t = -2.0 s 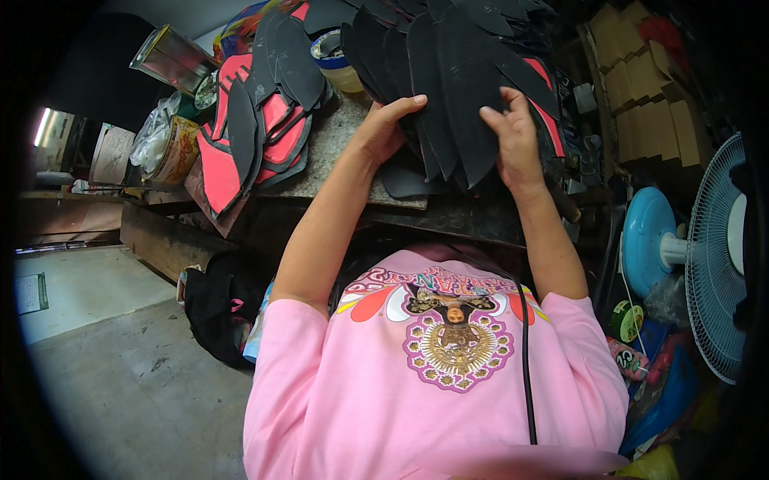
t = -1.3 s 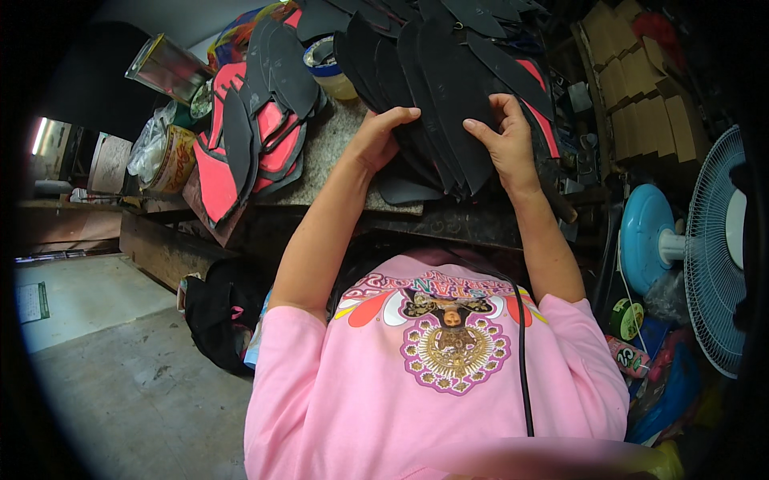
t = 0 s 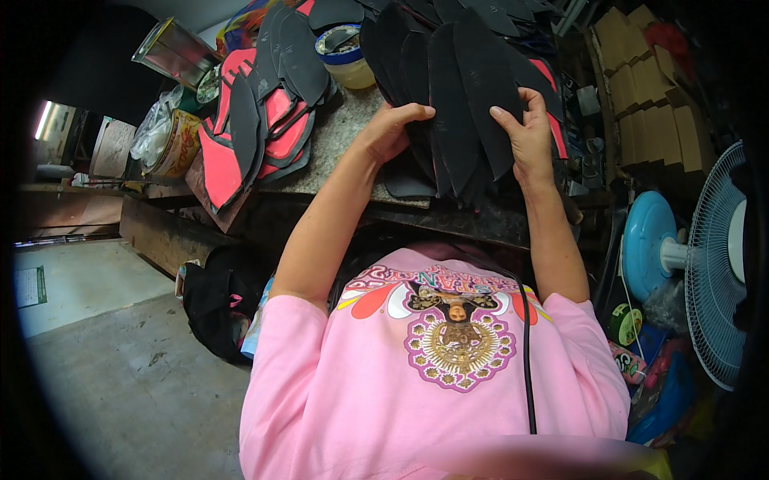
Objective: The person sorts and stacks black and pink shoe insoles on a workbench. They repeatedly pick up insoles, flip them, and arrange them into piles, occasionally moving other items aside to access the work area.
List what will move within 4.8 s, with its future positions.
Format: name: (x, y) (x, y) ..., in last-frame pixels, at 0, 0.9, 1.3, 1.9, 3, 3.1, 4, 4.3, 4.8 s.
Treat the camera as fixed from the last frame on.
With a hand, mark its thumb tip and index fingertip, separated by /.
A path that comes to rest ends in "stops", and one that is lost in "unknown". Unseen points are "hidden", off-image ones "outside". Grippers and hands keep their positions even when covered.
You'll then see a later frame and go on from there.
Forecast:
thick stack of black insoles: (454, 102) (446, 99) (454, 100) (456, 104) (459, 113) (451, 115) (382, 133) (441, 134) (449, 134)
left hand: (433, 109)/(437, 90) (429, 108)/(426, 88) (426, 106)/(426, 89) (431, 110)/(433, 94) (419, 95)/(428, 90) (406, 93)/(425, 90) (354, 105)/(382, 101) (407, 101)/(417, 103) (422, 118)/(418, 101)
right hand: (490, 106)/(507, 89) (484, 113)/(504, 96) (483, 112)/(499, 89) (495, 105)/(504, 84) (521, 96)/(528, 80) (538, 93)/(545, 77) (539, 89)/(535, 71) (479, 130)/(484, 101) (486, 128)/(484, 105)

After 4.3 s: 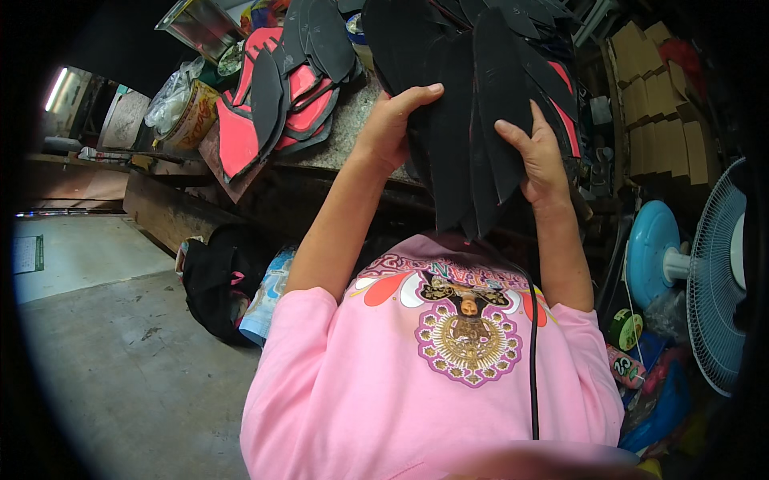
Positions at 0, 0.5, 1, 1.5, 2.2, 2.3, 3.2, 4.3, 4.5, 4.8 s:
thick stack of black insoles: (463, 120) (471, 123) (482, 125) (485, 130) (481, 125) (481, 125) (484, 129) (491, 13) outside outside
left hand: (433, 84)/(442, 88) (447, 101)/(443, 86) (444, 104)/(437, 87) (449, 101)/(446, 85) (450, 92)/(464, 99) (439, 88)/(461, 100) (449, 90)/(455, 100) (394, 110)/(384, 91) (393, 120)/(386, 106) (390, 121)/(383, 110)
right hand: (500, 119)/(505, 93) (506, 118)/(505, 98) (532, 110)/(527, 96) (542, 119)/(533, 101) (516, 122)/(523, 101) (522, 119)/(527, 96) (528, 124)/(537, 98) (497, 38)/(513, 16) outside (389, 3)/outside

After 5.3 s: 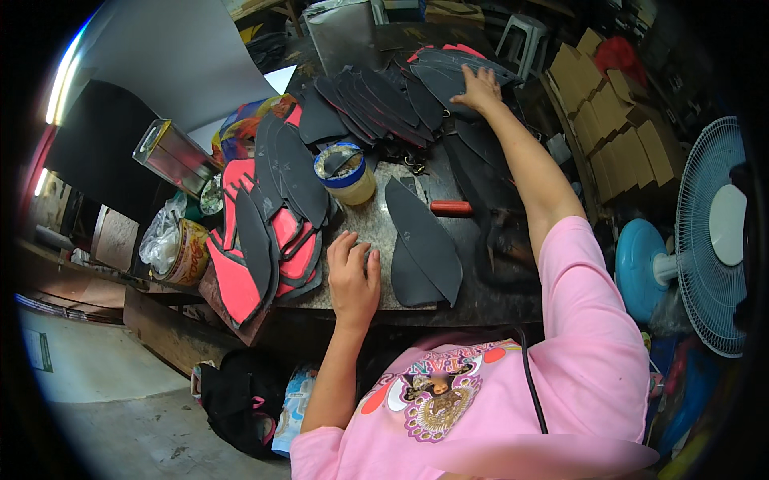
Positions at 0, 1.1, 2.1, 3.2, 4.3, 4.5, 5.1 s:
bunch of black insoles: (447, 84) (430, 77) (440, 162) (446, 168) (448, 167) (451, 161) (445, 168)
left hand: (375, 253)/(367, 245) (373, 252)/(367, 247) (417, 177)/(401, 154) (421, 165)/(415, 146) (424, 166)/(412, 147) (413, 157)/(412, 141) (405, 151)/(410, 140)
right hand: (453, 101)/(462, 65) (444, 86)/(449, 64) (441, 156)/(437, 136) (468, 153)/(466, 142) (466, 160)/(478, 140) (470, 156)/(476, 134) (461, 163)/(464, 141)

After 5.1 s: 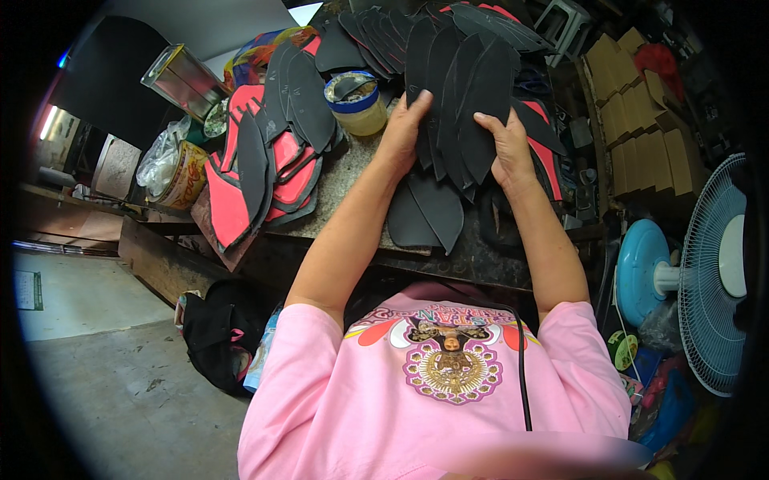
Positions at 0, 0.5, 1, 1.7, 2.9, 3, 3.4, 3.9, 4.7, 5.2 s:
bunch of black insoles: (461, 106) (466, 102) (473, 105) (472, 105) (514, 157) (516, 138) (472, 104) (496, 25) (411, 38) (419, 36)
left hand: (423, 90)/(429, 82) (397, 82)/(431, 81) (440, 106)/(437, 93) (421, 88)/(429, 83) (405, 89)/(396, 72) (410, 85)/(402, 71) (446, 102)/(442, 87) (469, 125)/(466, 121) (470, 134)/(460, 135) (468, 135)/(461, 136)
right hand: (479, 112)/(486, 92) (492, 106)/(495, 89) (501, 102)/(502, 90) (504, 99)/(508, 86) (522, 152)/(527, 131) (525, 138)/(526, 117) (492, 108)/(490, 91) (513, 24)/(515, 14) (400, 47)/(408, 28) (487, 63)/(489, 40)

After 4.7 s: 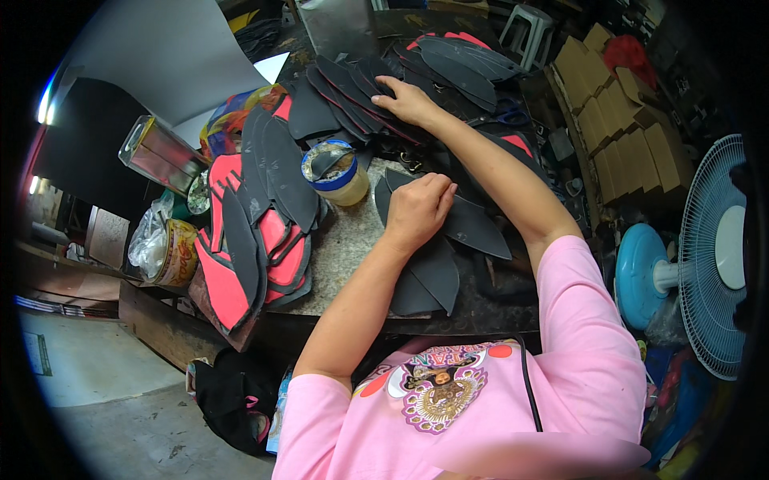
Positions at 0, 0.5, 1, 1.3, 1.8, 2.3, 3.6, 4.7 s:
small bunch of black insoles: (460, 77) (448, 68) (449, 69) (423, 80) (426, 140) (439, 142) (426, 137) (418, 92)
left hand: (455, 188)/(445, 189) (453, 189)/(446, 190) (453, 188)/(446, 188) (434, 167)/(420, 143) (425, 159)/(420, 138) (435, 164)/(423, 141) (409, 156)/(410, 138) (438, 175)/(435, 158)
right hand: (372, 98)/(378, 74) (461, 97)/(460, 73) (465, 88)/(452, 66) (461, 121)/(444, 87) (449, 158)/(450, 127) (472, 130)/(471, 125) (467, 139)/(469, 113) (442, 104)/(448, 57)

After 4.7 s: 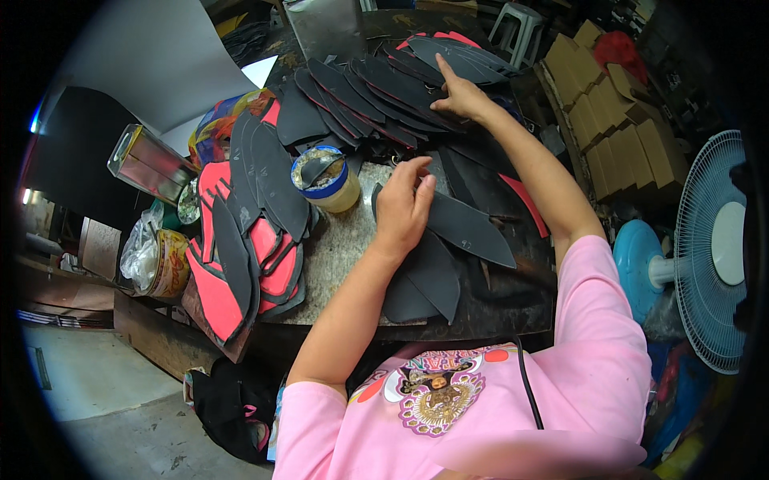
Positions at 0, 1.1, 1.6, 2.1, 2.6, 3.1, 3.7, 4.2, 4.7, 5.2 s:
large bunch of black insoles: (466, 60) (470, 31) (393, 130) (426, 148) (427, 153) (428, 140) (434, 142) (433, 146) (432, 150) (436, 142)
left hand: (431, 178)/(426, 161) (434, 176)/(420, 152) (410, 162)/(423, 155) (414, 166)/(429, 159) (411, 162)/(408, 145) (399, 157)/(400, 145) (398, 158)/(401, 145) (411, 163)/(400, 142) (411, 158)/(403, 143) (396, 157)/(397, 143)
right hand: (432, 105)/(438, 57) (470, 54)/(476, 47) (430, 170)/(443, 154) (442, 160)/(452, 144) (469, 139)/(469, 123) (481, 136)/(481, 120) (484, 133)/(486, 112) (476, 139)/(473, 116) (463, 151)/(466, 120) (501, 129)/(509, 113)

